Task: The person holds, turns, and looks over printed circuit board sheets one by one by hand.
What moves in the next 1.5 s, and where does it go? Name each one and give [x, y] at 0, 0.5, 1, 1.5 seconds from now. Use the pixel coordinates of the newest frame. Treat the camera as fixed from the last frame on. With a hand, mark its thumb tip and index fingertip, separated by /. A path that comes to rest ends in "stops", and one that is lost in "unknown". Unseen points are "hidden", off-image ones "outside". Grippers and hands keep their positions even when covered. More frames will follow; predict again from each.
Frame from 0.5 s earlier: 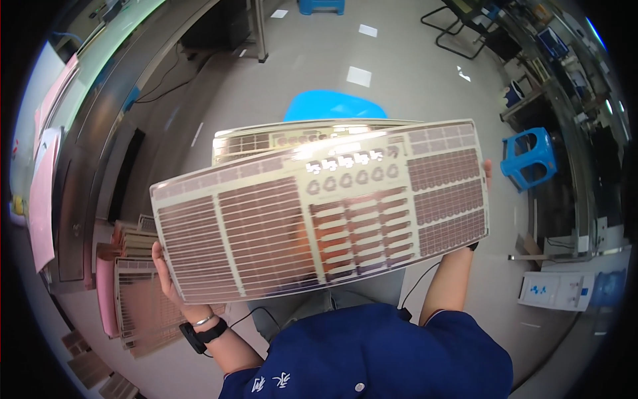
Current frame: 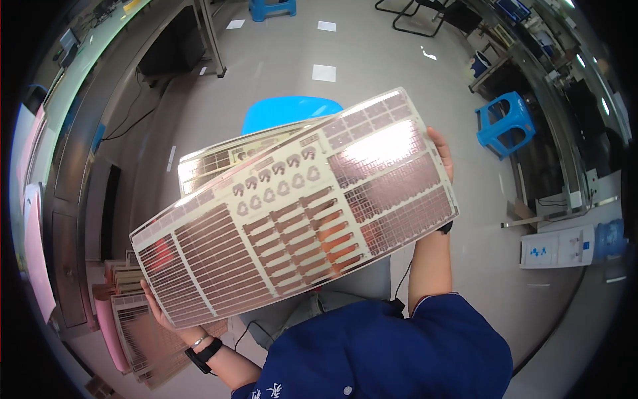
copper-patterned circuit board sheet: [297, 211] [296, 213] [291, 210] [277, 257]
left hand: [151, 296]/[144, 277] [151, 298]/[146, 279] [148, 298]/[145, 278] [141, 302]/[138, 297]
right hand: [426, 148]/[427, 131] [416, 146]/[415, 127] [415, 140]/[404, 124] [448, 160]/[433, 134]

